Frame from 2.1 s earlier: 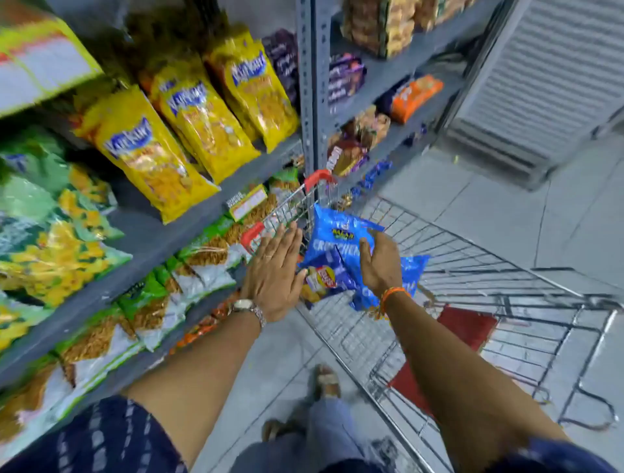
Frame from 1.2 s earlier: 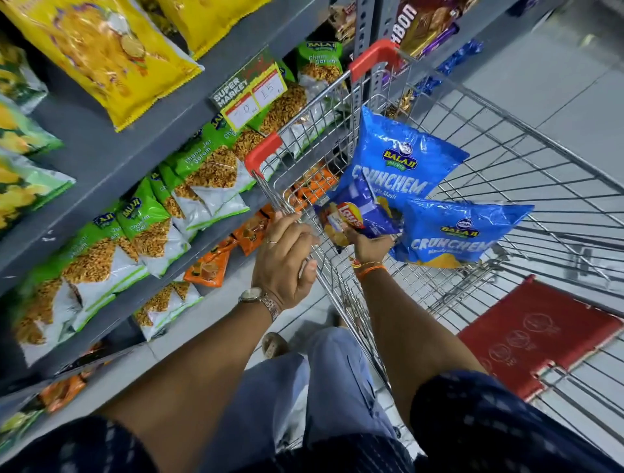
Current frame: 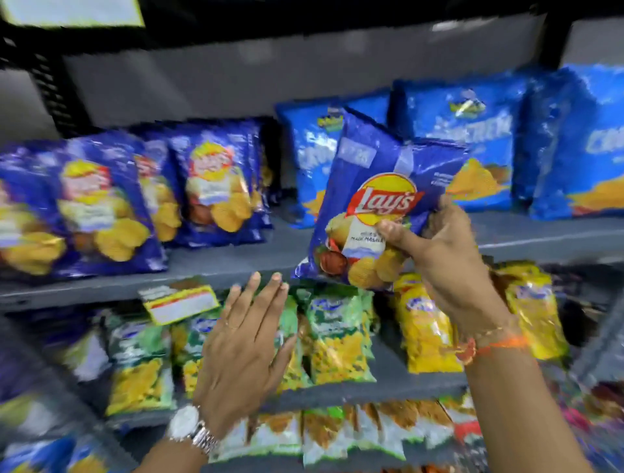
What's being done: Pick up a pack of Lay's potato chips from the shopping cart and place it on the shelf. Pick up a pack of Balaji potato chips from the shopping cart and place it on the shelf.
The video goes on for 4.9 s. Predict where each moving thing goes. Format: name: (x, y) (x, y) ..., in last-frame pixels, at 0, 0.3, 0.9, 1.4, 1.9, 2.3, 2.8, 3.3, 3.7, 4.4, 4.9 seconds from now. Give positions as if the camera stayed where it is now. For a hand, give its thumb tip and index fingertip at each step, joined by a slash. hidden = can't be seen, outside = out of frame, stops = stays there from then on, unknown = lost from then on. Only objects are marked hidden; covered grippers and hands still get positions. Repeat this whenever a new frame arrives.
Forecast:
dark blue Lay's chips pack: (380, 205) (251, 194) (216, 197) stops
blue Balaji Crunchem chips pack: outside outside outside outside outside outside outside outside outside (539, 208) (477, 160)
left hand: (292, 333)/(280, 288) (194, 316)/(173, 274) (161, 300)/(160, 271) (223, 305)/(223, 274) (481, 458)/(479, 421) outside outside outside outside (394, 281)/(383, 246) (390, 278)/(379, 251)
right hand: (379, 223)/(396, 191) (255, 203)/(261, 181) (210, 208)/(248, 182) (289, 206)/(315, 186) (578, 405)/(603, 402) outside outside outside outside (583, 200)/(610, 175) (509, 153)/(521, 136)

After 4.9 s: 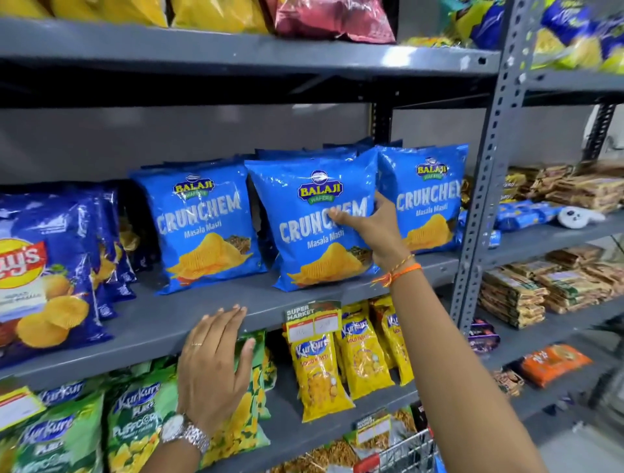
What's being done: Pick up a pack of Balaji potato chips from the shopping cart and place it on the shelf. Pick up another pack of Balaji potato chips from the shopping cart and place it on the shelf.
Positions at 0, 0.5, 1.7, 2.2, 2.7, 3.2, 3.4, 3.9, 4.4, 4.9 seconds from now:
blue Balaji Crunchem chips pack: outside outside outside outside outside outside (447, 423) (323, 251) (199, 234) (190, 241)
left hand: (248, 337)/(240, 310) (248, 338)/(240, 311) outside outside outside outside outside (234, 359)/(227, 327) (155, 369)/(146, 341) (160, 365)/(147, 339)
right hand: (331, 216)/(342, 201) (339, 238)/(362, 213) outside/(486, 467) outside outside outside (453, 453)/(472, 433) (344, 263)/(360, 238) (220, 239)/(235, 224) (215, 242)/(230, 227)

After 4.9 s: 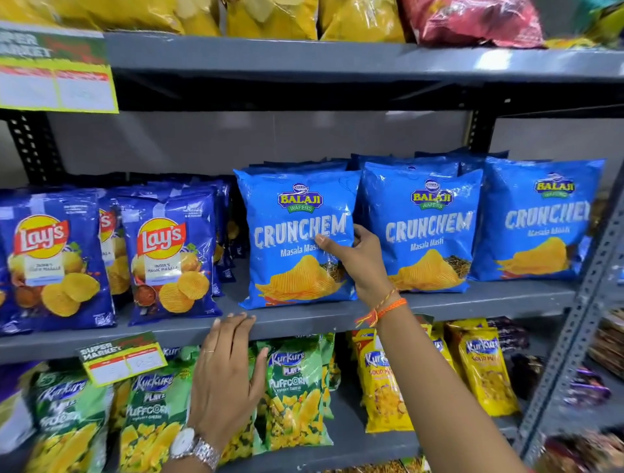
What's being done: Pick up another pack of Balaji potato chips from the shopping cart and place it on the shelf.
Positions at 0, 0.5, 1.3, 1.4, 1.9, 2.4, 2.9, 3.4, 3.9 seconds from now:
left hand: (262, 346)/(250, 321) (317, 344)/(315, 317) (318, 340)/(315, 315) (317, 340)/(315, 315) (288, 345)/(283, 315) (274, 346)/(276, 314) (146, 361)/(147, 325) (68, 362)/(79, 334) (70, 361)/(79, 333)
right hand: (318, 240)/(330, 228) (437, 250)/(475, 233) (443, 254)/(457, 236) (442, 253)/(455, 235) (381, 243)/(415, 221) (321, 266)/(338, 236) (300, 253)/(336, 238) (160, 285)/(201, 251) (153, 286)/(193, 256)

